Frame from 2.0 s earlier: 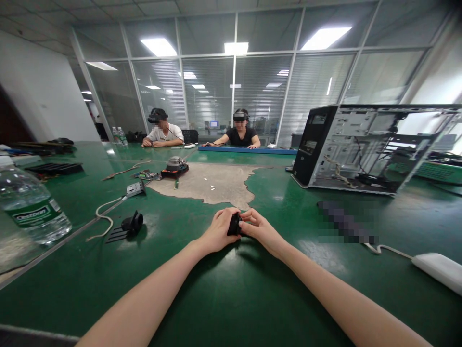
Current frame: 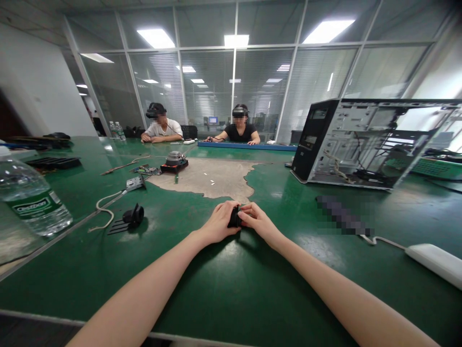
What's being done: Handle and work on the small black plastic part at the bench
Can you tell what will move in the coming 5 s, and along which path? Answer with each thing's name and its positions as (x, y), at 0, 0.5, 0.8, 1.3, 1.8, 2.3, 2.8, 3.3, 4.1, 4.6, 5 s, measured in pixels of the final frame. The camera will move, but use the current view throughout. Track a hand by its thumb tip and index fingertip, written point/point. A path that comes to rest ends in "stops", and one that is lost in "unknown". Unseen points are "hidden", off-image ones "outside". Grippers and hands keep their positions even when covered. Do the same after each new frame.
right hand: (240, 213)/(241, 212) (240, 216)/(241, 211) (239, 220)/(243, 214) (240, 217)/(243, 214) (240, 216)/(242, 213) (240, 216)/(241, 213) (239, 216)/(242, 212) (240, 216)/(241, 211) (240, 224)/(243, 213) stops

